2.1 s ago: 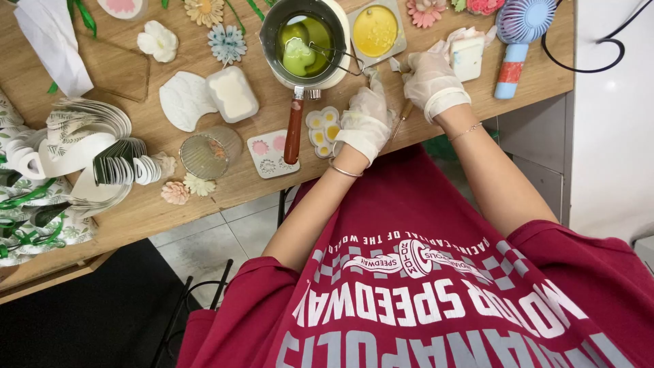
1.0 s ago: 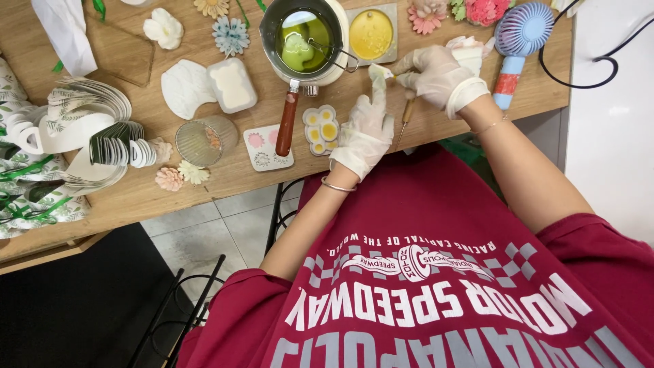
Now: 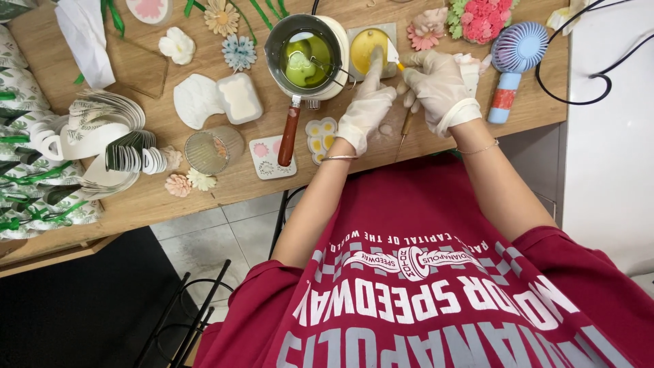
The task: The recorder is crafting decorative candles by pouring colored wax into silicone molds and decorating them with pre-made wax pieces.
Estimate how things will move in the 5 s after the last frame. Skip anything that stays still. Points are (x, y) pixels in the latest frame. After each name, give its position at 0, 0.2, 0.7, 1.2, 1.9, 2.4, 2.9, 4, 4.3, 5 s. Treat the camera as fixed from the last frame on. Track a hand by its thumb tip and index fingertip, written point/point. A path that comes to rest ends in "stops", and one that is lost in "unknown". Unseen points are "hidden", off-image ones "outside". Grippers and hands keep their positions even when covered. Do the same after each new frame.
yellow-handled palette knife: (401, 66) (390, 67) (408, 72) (404, 69) (406, 73) (407, 69) (407, 67) (399, 70) (404, 69) (397, 80)
left hand: (390, 94)/(376, 49) (387, 97)/(373, 60) (377, 111)/(372, 90) (371, 83)/(385, 84) (375, 80)/(387, 79) (375, 79)/(389, 80) (376, 81)/(390, 84) (378, 82)/(387, 81) stops
right hand: (406, 74)/(399, 63) (395, 71)/(393, 57) (412, 78)/(408, 66) (414, 75)/(407, 69) (419, 81)/(414, 76) (427, 80)/(414, 75) (419, 72)/(411, 65) (419, 72)/(402, 64) (418, 75)/(411, 70) (408, 89)/(402, 81)

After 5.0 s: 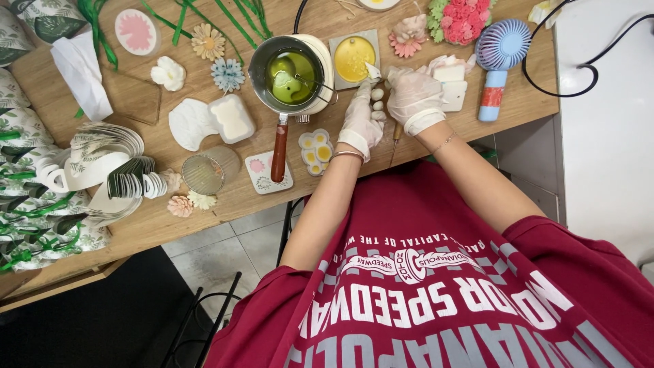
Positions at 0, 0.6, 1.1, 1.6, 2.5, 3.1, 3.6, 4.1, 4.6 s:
yellow-handled palette knife: (383, 80) (382, 73) (381, 78) (386, 81) (432, 59) (426, 67) (397, 72) (379, 66) (370, 74)
left hand: (366, 81)/(375, 79) (372, 105)/(373, 92) (371, 104)/(367, 63) (374, 97)/(360, 59) (365, 130)/(358, 110) (372, 134)/(365, 112) (368, 126)/(360, 86) (370, 112)/(367, 61) (376, 100)/(357, 72)
right hand: (395, 88)/(389, 80) (387, 80)/(384, 77) (386, 85)/(386, 83) (390, 89)/(388, 83) (443, 63)/(439, 53) (434, 72)/(433, 66) (406, 74)/(402, 64) (386, 69)/(385, 61) (376, 78)/(374, 66)

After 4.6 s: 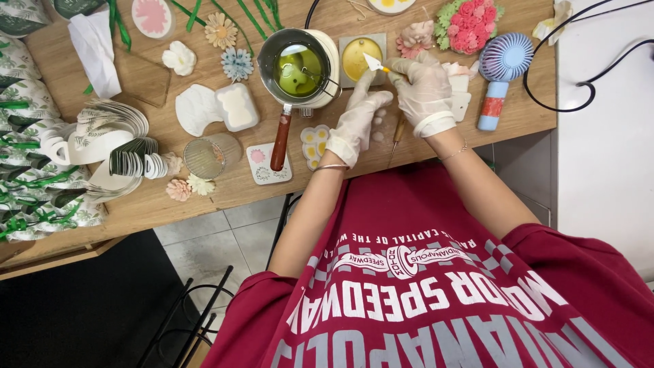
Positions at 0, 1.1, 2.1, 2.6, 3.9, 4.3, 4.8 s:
yellow-handled palette knife: (385, 70) (384, 126) (352, 122) (337, 120) (327, 121) (324, 125) (351, 138)
small white mold with yellow wax ovals: (315, 145) (315, 147) (310, 148) (308, 165) (288, 173) (290, 170) (307, 138)
left hand: (388, 97)/(371, 67) (334, 160)/(298, 124) (324, 169)/(291, 140) (317, 186)/(289, 163) (290, 192)/(276, 162) (290, 189)/(278, 162) (313, 159)/(286, 130)
right hand: (391, 74)/(390, 62) (388, 130)/(390, 126) (350, 97)/(352, 95) (342, 119)/(348, 116) (332, 118)/(340, 112) (328, 122)/(337, 114) (354, 135)/(363, 129)

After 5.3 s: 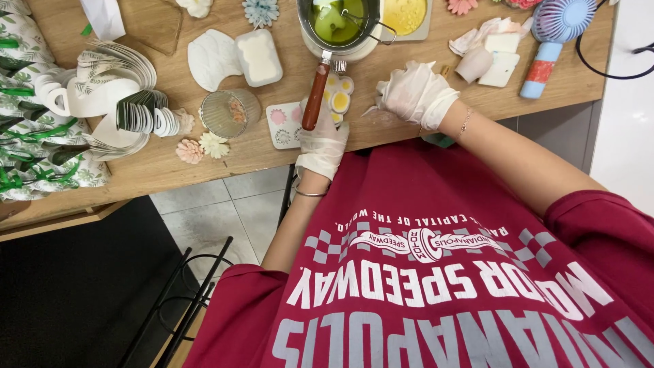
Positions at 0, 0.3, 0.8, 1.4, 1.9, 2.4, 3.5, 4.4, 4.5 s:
yellow-handled palette knife: (377, 106) (387, 115) (396, 132) (391, 134) (427, 60) (429, 31) (413, 26) (445, 29) (453, 42)
small white mold with yellow wax ovals: (338, 98) (341, 102) (351, 84) stops
left hand: (346, 124)/(321, 97) (345, 138)/(324, 93) (364, 118)/(368, 109) (377, 110)/(383, 102) (421, 55)/(429, 51) (442, 8)/(445, 10) (441, 2)/(443, 4) (367, 121)/(369, 113) (319, 128)/(314, 101)
right hand: (381, 101)/(390, 93) (394, 110)/(399, 106) (406, 136)/(408, 133) (401, 138)/(404, 133) (443, 66)/(442, 62) (457, 21)/(459, 18) (492, 16)/(493, 1) (455, 28)/(466, 8) (462, 30)/(462, 7)

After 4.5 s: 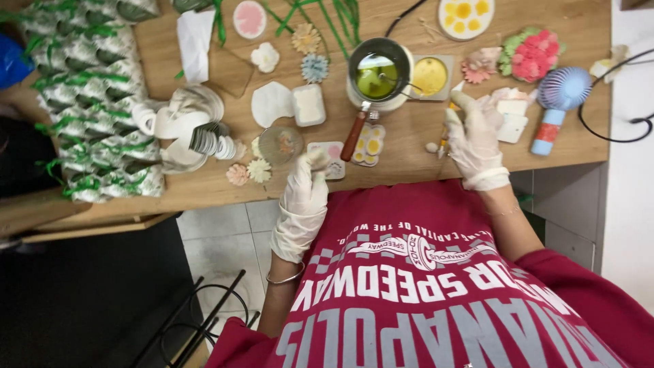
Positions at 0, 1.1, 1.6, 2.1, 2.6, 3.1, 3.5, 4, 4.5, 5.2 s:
yellow-handled palette knife: (449, 118) (404, 99) stops
ribbed glass jar: (280, 144) (221, 102) (189, 40) (189, 5) outside outside outside outside outside outside
white silicone leaf mold: (272, 104) (272, 104) (272, 104) (272, 104) (272, 104) (272, 104) (272, 104) (272, 104) (264, 87) (254, 86)
small metal ladle spoon: (405, 88) (405, 88) (374, 57) (354, 54) (375, 50) (376, 69) (365, 76) (367, 74) (378, 57) (381, 48)
left hand: (322, 175)/(321, 153) (240, 116)/(187, 83) (218, 50)/(163, 19) (221, 24)/outside outside outside outside outside (258, 94)/(240, 61) (257, 91)/(239, 77)
right hand: (445, 115)/(446, 98) (391, 149)/(406, 123) (366, 60)/(381, 48) (349, 59)/(347, 45) (370, 60)/(366, 45) (371, 83)/(368, 65) (367, 88)/(363, 71) (372, 84)/(366, 67) (382, 67)/(377, 51) (380, 57)/(379, 40)

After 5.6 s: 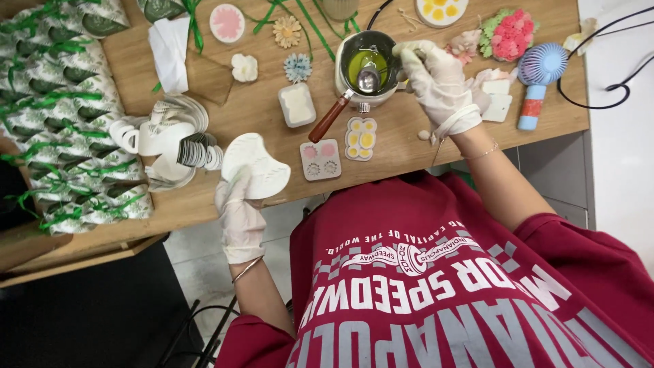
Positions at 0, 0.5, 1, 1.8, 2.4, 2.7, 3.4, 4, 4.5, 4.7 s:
white silicone leaf mold: (254, 167) (322, 167) (342, 145) (358, 120) (355, 120) (347, 119) (319, 121) (334, 121) (350, 118) (350, 118)
small metal ladle spoon: (388, 66) (383, 64) (401, 54) (393, 73) (391, 74) (389, 73) (381, 81) (411, 58) (386, 70) (383, 74)
left hand: (245, 170)/(233, 153) (310, 172)/(305, 143) (311, 136)/(334, 118) (306, 101)/(343, 89) (304, 101)/(342, 89) (299, 102)/(336, 90) (270, 108)/(303, 96) (287, 105)/(297, 98) (301, 98)/(331, 86) (302, 97)/(334, 86)
right hand: (403, 56)/(395, 55) (397, 44)/(388, 48) (434, 27)/(419, 37) (433, 56)/(415, 53) (430, 78)/(416, 64) (433, 68)/(417, 58) (394, 75)/(387, 67) (454, 33)/(440, 41) (423, 48)/(406, 51) (415, 60)/(401, 56)

